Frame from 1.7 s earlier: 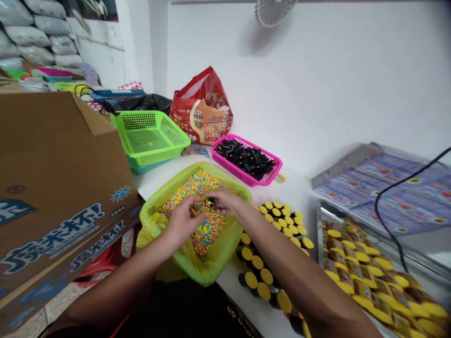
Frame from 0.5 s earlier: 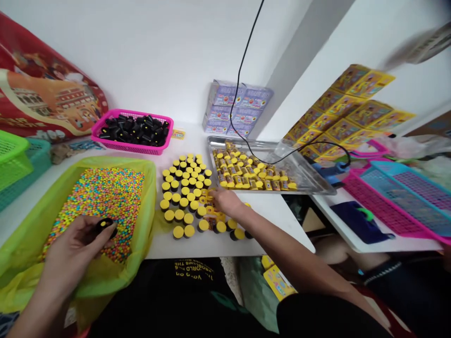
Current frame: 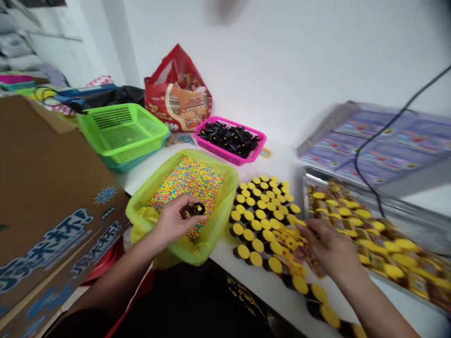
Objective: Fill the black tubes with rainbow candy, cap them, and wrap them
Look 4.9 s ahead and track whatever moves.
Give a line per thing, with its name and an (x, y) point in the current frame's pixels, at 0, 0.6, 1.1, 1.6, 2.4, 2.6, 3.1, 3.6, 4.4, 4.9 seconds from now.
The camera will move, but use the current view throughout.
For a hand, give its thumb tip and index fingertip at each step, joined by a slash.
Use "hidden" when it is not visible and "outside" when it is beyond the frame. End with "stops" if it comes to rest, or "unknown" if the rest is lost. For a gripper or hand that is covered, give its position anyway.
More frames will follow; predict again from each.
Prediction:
black tube: (197, 209) (190, 214) (191, 211) (187, 208) (186, 214) (186, 215) (180, 209) (190, 211) (251, 171) hidden
yellow flip cap: (300, 223) (196, 213) (197, 208) (193, 204) (191, 211) (191, 212) (182, 200) (192, 205) (254, 167) hidden
left hand: (205, 215)/(199, 205) (204, 223)/(196, 213) (202, 222)/(196, 208) (200, 215)/(192, 210) (188, 200)/(187, 211) (189, 201)/(186, 212) (179, 194)/(179, 204) (188, 202)/(188, 210) (200, 206)/(199, 211) (204, 207)/(202, 219)
right hand: (293, 223)/(294, 230) (193, 208)/(198, 208) (194, 203)/(196, 205) (192, 201)/(194, 201) (188, 201)/(189, 203) (189, 202)/(191, 202) (190, 207)/(186, 196) (189, 204)/(192, 199) (251, 169)/(254, 167) (244, 151)/(244, 151)

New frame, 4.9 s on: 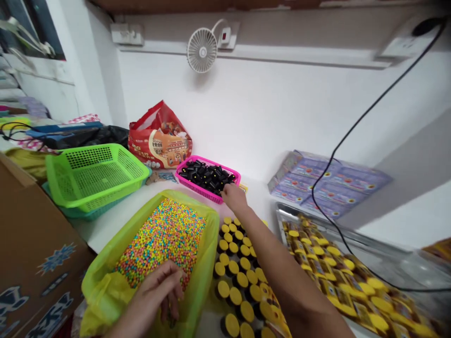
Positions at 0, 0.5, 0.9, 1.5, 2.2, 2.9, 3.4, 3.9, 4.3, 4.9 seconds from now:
black tube: hidden hidden hidden (179, 222) (163, 244) (160, 252) stops
left hand: (182, 271)/(180, 286) (178, 266)/(177, 281) (179, 265)/(177, 281) (151, 237)/(149, 250) (163, 254)/(162, 240) (165, 259)/(160, 255) (166, 256)/(161, 247) (167, 258)/(159, 249) stops
right hand: (223, 193)/(223, 192) (207, 187)/(209, 182) (211, 189)/(212, 185) (172, 215)/(180, 213) (159, 234)/(162, 241) (229, 217)/(222, 216) (225, 223)/(217, 219) (227, 226)/(222, 217) (224, 220)/(219, 213) (225, 221)/(218, 221)

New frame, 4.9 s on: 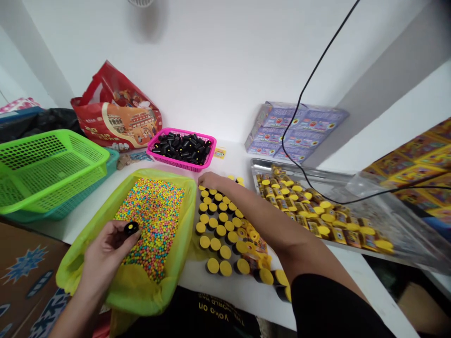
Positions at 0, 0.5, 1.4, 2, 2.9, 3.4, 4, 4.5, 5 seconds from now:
black tube: (130, 229) (130, 231) (152, 233) (168, 234) (169, 232) (164, 229) (159, 229) (153, 221) (152, 228)
yellow flip cap: hidden hidden hidden hidden (175, 231) (170, 225) (162, 223) (158, 216) (158, 222)
right hand: (204, 187)/(198, 188) (206, 187)/(202, 188) (271, 231)/(272, 232) (257, 228)/(252, 223) (175, 226)/(181, 225) (168, 220)/(172, 225) (160, 212)/(168, 218) (160, 210)/(166, 220) (159, 212)/(175, 218)

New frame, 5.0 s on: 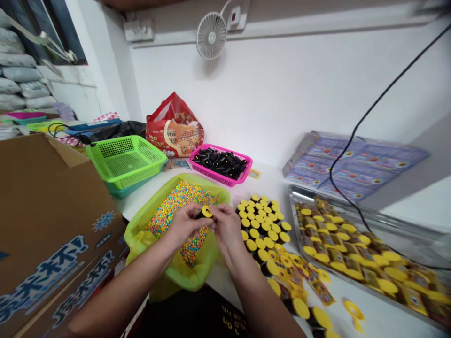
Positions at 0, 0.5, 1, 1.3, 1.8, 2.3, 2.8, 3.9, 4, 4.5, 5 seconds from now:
black tube: (201, 214) (202, 211) (202, 214) (200, 216) (200, 212) (197, 219) (235, 198) hidden hidden hidden hidden
yellow flip cap: (206, 211) (207, 209) (204, 211) (202, 211) (201, 204) (200, 215) (241, 196) hidden hidden hidden hidden
left hand: (216, 218)/(205, 213) (214, 216)/(204, 211) (205, 205)/(203, 210) (203, 206)/(199, 210) (200, 200)/(197, 207) (203, 207)/(198, 213) (205, 206)/(202, 208) (186, 208)/(178, 216) (183, 206)/(176, 214) (176, 198)/(170, 209) (203, 213)/(202, 204)
right hand: (211, 202)/(219, 212) (210, 203)/(218, 209) (206, 202)/(206, 210) (203, 202)/(206, 205) (213, 204)/(209, 207) (203, 209)/(206, 209) (234, 203)/(234, 199) (203, 163)/(199, 160) (203, 162)/(201, 159) (196, 207)/(194, 205) (200, 206)/(201, 200)

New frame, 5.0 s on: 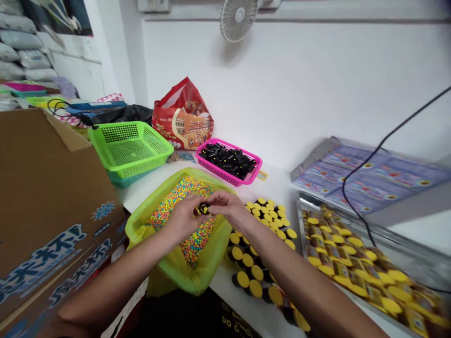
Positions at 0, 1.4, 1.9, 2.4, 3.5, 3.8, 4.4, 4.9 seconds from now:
black tube: (203, 208) (185, 220) (195, 221) (205, 222) (187, 217) (180, 215) (177, 222) (177, 220)
yellow flip cap: hidden hidden (385, 313) (292, 282) (218, 239) (217, 238) (215, 240) (213, 238)
left hand: (210, 215)/(210, 205) (196, 226)/(194, 218) unknown

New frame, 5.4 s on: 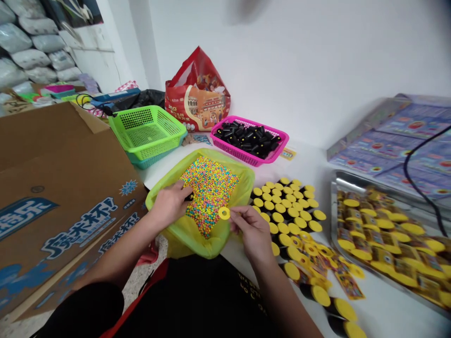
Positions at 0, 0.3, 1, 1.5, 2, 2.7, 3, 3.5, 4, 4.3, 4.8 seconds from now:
black tube: (189, 196) (191, 195) (204, 211) (201, 209) (204, 206) (206, 209) (206, 209) (212, 213) (272, 172) hidden hidden
yellow flip cap: (224, 213) (226, 213) (211, 209) (208, 206) (208, 204) (209, 204) (208, 204) (214, 209) (279, 170) hidden hidden
left hand: (186, 198)/(189, 196) (198, 200)/(196, 194) (219, 218)/(210, 213) (211, 213)/(205, 213) (215, 208)/(212, 205) (206, 196)/(203, 205) (206, 196)/(204, 205) (216, 202)/(211, 209) (220, 196)/(218, 202) (220, 198)/(215, 209) (212, 191)/(205, 205)
right hand: (231, 211)/(232, 212) (233, 211)/(234, 212) (212, 203)/(218, 207) (208, 202)/(214, 205) (210, 199)/(210, 204) (214, 196)/(211, 201) (221, 199)/(213, 201) (216, 202)/(217, 202) (270, 174)/(274, 171) (271, 176)/(274, 174) (255, 143)/(251, 139)

